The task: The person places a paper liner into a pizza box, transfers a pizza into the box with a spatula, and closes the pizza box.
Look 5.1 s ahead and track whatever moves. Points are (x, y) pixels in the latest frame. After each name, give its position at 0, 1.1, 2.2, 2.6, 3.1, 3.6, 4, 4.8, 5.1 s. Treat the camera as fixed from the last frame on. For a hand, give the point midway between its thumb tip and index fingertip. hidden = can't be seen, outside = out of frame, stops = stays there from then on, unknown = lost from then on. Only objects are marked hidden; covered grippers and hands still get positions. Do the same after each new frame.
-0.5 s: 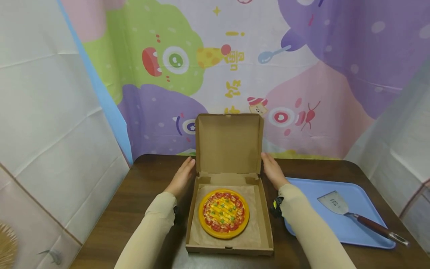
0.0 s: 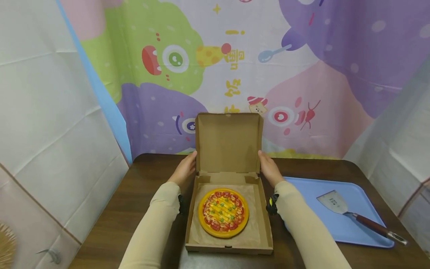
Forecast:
cardboard pizza box: (229, 176) (229, 178) (229, 180) (229, 181) (229, 183) (229, 185) (229, 188) (228, 201) (228, 204)
left hand: (194, 151) (193, 153) (192, 158) (189, 158) (190, 158) (189, 164) (189, 172) (189, 187) (190, 194)
right hand: (257, 150) (260, 148) (265, 149) (266, 154) (264, 156) (264, 165) (264, 173) (261, 190) (261, 197)

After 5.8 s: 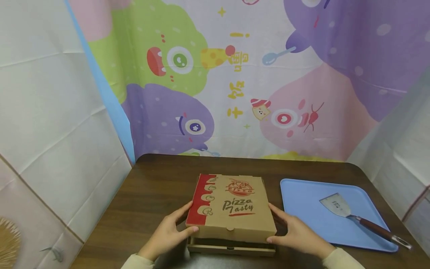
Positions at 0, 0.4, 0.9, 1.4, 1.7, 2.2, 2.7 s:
left hand: (195, 209) (195, 214) (195, 216) (197, 218) (198, 216) (199, 218) (198, 212)

